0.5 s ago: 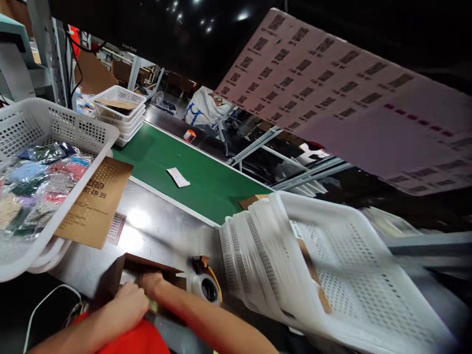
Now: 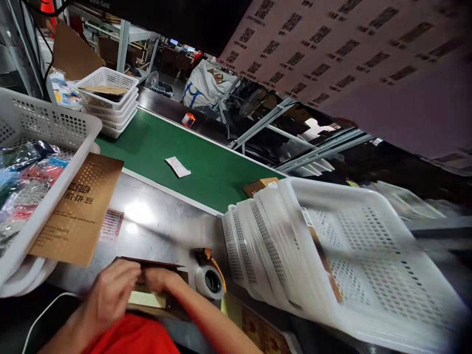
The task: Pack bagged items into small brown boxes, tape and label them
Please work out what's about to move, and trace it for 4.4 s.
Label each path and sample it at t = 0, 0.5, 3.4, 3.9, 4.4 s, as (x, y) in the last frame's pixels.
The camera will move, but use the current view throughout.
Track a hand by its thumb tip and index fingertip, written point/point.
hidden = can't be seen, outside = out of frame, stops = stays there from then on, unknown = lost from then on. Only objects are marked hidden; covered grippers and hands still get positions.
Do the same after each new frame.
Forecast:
yellow bagged pad: (146, 299) (138, 295) hidden hidden (143, 276)
bunch of small colorful bagged items: (28, 187) (28, 187) (23, 208) (9, 207) (44, 186)
left hand: (127, 275)/(139, 270) (104, 245)/(105, 236) (11, 249)/(10, 186) outside (10, 209)/(27, 172)
right hand: (147, 286)/(143, 285) (141, 284)/(138, 272) (44, 209)/(34, 179) (5, 185)/(4, 176) (76, 205)/(59, 172)

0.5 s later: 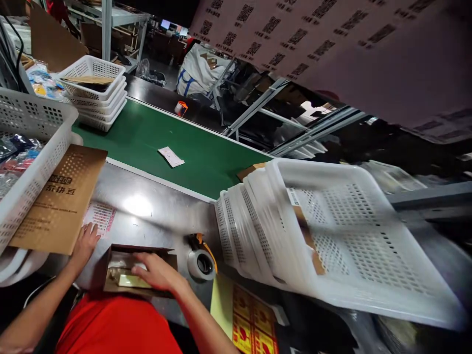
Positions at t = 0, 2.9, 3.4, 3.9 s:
yellow bagged pad: (133, 281) hidden hidden (138, 264)
bunch of small colorful bagged items: (15, 162) (33, 201) (11, 198) (26, 156)
left hand: (98, 238)/(99, 229) outside outside outside
right hand: (132, 270)/(131, 259) (28, 204)/(17, 176) outside (22, 185)/outside

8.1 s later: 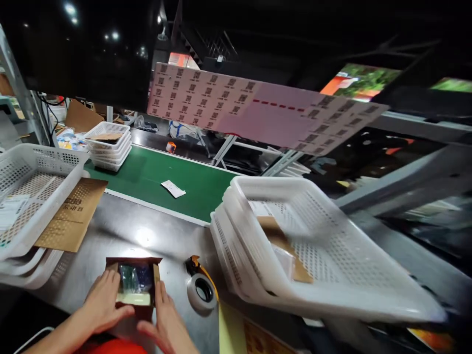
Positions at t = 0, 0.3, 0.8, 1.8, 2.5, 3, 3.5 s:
left hand: (129, 305)/(121, 282) (135, 315)/(132, 284) (116, 317)/(124, 277) (120, 314)/(123, 273) (127, 316)/(135, 281) (124, 290)/(131, 272) (123, 307)/(131, 276)
right hand: (143, 326)/(152, 280) (150, 321)/(151, 281) (135, 289)/(135, 273) unknown

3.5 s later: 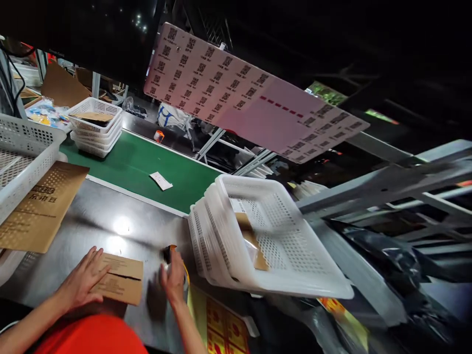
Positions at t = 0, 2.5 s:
orange tape dispenser with tape roll: (176, 267) (113, 276)
right hand: (160, 267)/(163, 255) (137, 284)/(124, 268)

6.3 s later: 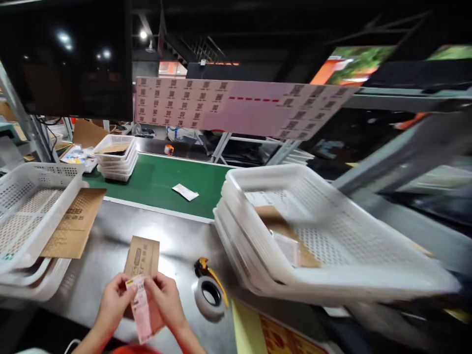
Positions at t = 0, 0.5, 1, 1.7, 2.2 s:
white shipping label: (143, 308) (150, 306) (143, 297) (144, 306) (145, 274)
left hand: (139, 280)/(131, 287) (148, 278)/(147, 280) (147, 280)/(141, 287) (146, 292)/(138, 296) (102, 298)/(98, 302)
right hand: (141, 275)/(140, 284) (148, 280)/(143, 281) (147, 283)/(145, 290) (140, 304)/(144, 305) (157, 256)/(159, 259)

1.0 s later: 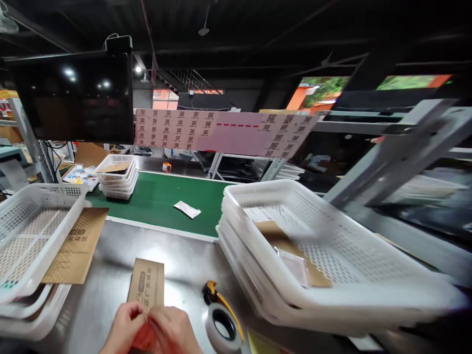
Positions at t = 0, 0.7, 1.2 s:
white shipping label: (146, 335) (148, 344) (147, 302)
left hand: (151, 311)/(145, 321) (151, 327)/(142, 332) (101, 338)/(95, 344)
right hand: (152, 315)/(149, 324) (145, 343)/(149, 343) (160, 282)/(163, 286)

